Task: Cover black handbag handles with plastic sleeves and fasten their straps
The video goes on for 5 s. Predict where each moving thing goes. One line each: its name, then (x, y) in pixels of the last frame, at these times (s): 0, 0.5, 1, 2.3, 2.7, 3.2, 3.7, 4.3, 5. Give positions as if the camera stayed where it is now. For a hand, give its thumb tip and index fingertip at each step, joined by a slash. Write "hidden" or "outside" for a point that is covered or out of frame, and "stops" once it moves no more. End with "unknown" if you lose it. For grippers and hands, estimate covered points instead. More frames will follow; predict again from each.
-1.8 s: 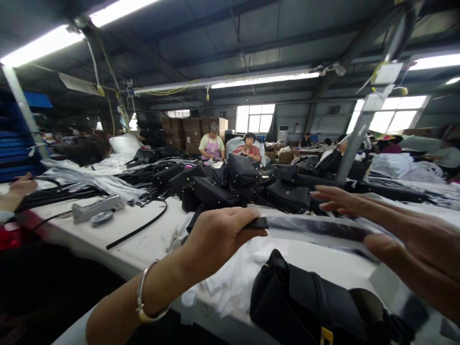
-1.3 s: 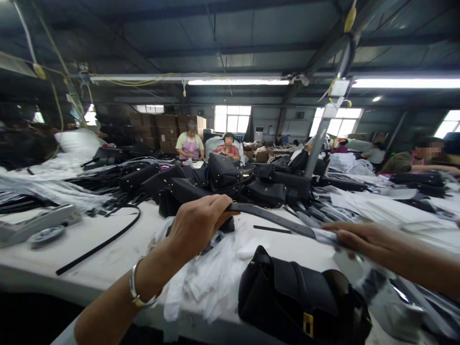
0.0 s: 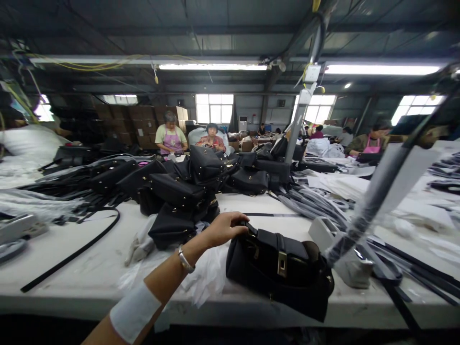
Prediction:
black handbag strap: hidden (284, 215) (271, 239) (265, 228) (265, 211) (300, 186) (303, 205) (306, 210) (320, 212)
left hand: (250, 230)/(252, 224) (233, 213)/(237, 207) (226, 207)/(231, 202) (254, 222)/(253, 210) (266, 222)/(271, 217) (279, 227)/(276, 214) (284, 234)/(285, 221) (282, 231)/(286, 220) (277, 227)/(277, 222)

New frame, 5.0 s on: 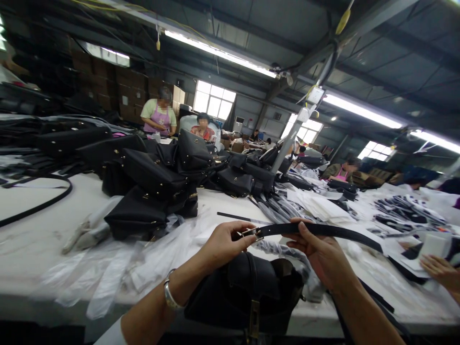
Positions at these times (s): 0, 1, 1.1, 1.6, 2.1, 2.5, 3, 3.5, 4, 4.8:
black handbag strap: (305, 228) (290, 227) (292, 233) (288, 231) (267, 252) (279, 223) (304, 218) (301, 232) (289, 200) (279, 240)
left hand: (260, 237)/(260, 230) (259, 236)/(254, 214) (258, 236)/(254, 214) (256, 240)/(254, 218) (252, 246)/(252, 225) (256, 238)/(252, 222) (258, 241)/(253, 222) (252, 245)/(252, 226) (240, 240)/(238, 230) (238, 238)/(237, 225)
right hand: (298, 223)/(291, 221) (265, 222)/(259, 218) (262, 225)/(255, 222) (260, 225)/(255, 221) (257, 241)/(246, 234) (261, 222)/(255, 222) (266, 223)/(257, 225) (254, 232)/(248, 231) (289, 189)/(283, 190) (277, 223)/(290, 238)

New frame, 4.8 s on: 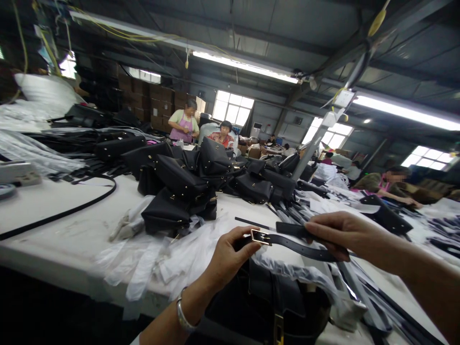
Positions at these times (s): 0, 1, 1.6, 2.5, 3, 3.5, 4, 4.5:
black handbag strap: (305, 249) (263, 246) (256, 250) (257, 249) (258, 252) (256, 250) (250, 249) (250, 249)
left hand: (261, 243)/(260, 230) (246, 259)/(245, 245) (256, 261)/(251, 246) (254, 261)/(251, 248) (256, 264)/(251, 248) (253, 263)/(249, 251) (251, 256)/(247, 245) (252, 259)/(247, 245)
right hand: (304, 231)/(318, 249) (264, 254)/(255, 240) unknown

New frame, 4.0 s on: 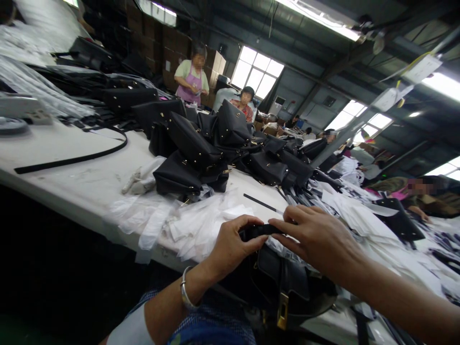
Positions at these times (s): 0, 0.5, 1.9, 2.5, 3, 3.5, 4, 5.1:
black handbag strap: (267, 230) (268, 230) (263, 231) (267, 232) (266, 232) (262, 233) (257, 235) (266, 234)
left hand: (269, 237)/(264, 225) (270, 240)/(264, 225) (265, 241)/(260, 226) (262, 243)/(259, 226) (266, 243)/(263, 229) (266, 243)/(263, 227) (263, 241)/(259, 227) (253, 237)/(250, 230)
right hand: (276, 234)/(270, 225) (276, 233)/(268, 224) (270, 234)/(263, 229) (273, 236)/(267, 228) (273, 232)/(265, 223) (270, 229)/(263, 220) (262, 229)/(264, 229) (268, 240)/(259, 224)

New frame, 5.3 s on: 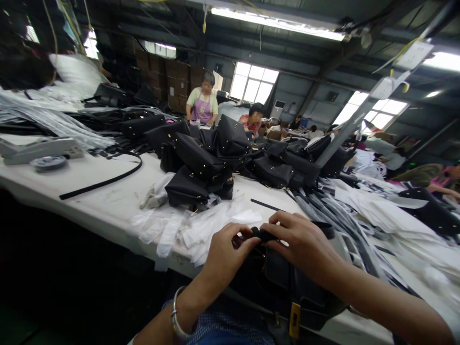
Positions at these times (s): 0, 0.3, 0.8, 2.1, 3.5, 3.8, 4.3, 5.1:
black handbag strap: (264, 235) (325, 217) (322, 215) (227, 252) (363, 259) (349, 233) (343, 218) (347, 219)
clear plastic sleeve: hidden hidden hidden hidden (377, 263) (369, 228) (343, 216) (348, 218)
left hand: (258, 238)/(254, 238) (267, 240)/(260, 239) (270, 244)/(258, 248) (196, 265)/(186, 285) (307, 239)/(302, 239) (330, 247)/(308, 239) (325, 235)/(307, 221) (319, 230)/(327, 225)
right hand: (268, 239)/(262, 233) (265, 237)/(263, 233) (270, 235)/(264, 237) (260, 240)/(267, 244) (344, 246)/(309, 231) (361, 212)/(329, 203) (370, 197)/(340, 188) (365, 212)/(338, 199)

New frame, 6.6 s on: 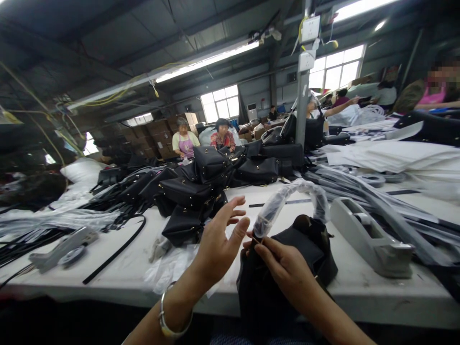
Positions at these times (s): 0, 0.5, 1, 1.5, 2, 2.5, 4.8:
black handbag with gold clasp: (289, 273) (284, 270) (281, 273) (280, 271) (279, 268) (286, 268) (288, 267)
black handbag strap: (293, 187) (291, 187) (291, 184) (290, 185) (284, 192) (282, 202) (272, 190)
clear plastic sleeve: (293, 187) (290, 187) (291, 184) (291, 185) (285, 192) (281, 202) (270, 190)
left hand: (250, 223)/(252, 207) (269, 242)/(274, 245) (250, 223)/(255, 219) (249, 223)/(250, 214) (244, 225)/(254, 233) (238, 243)/(246, 257) (258, 265)/(258, 275)
right hand: (254, 247)/(247, 253) (256, 255)/(251, 257) (265, 231)/(265, 228) (267, 235)/(261, 234) (282, 282)/(272, 268) (302, 285)/(295, 263) (302, 230)/(275, 228)

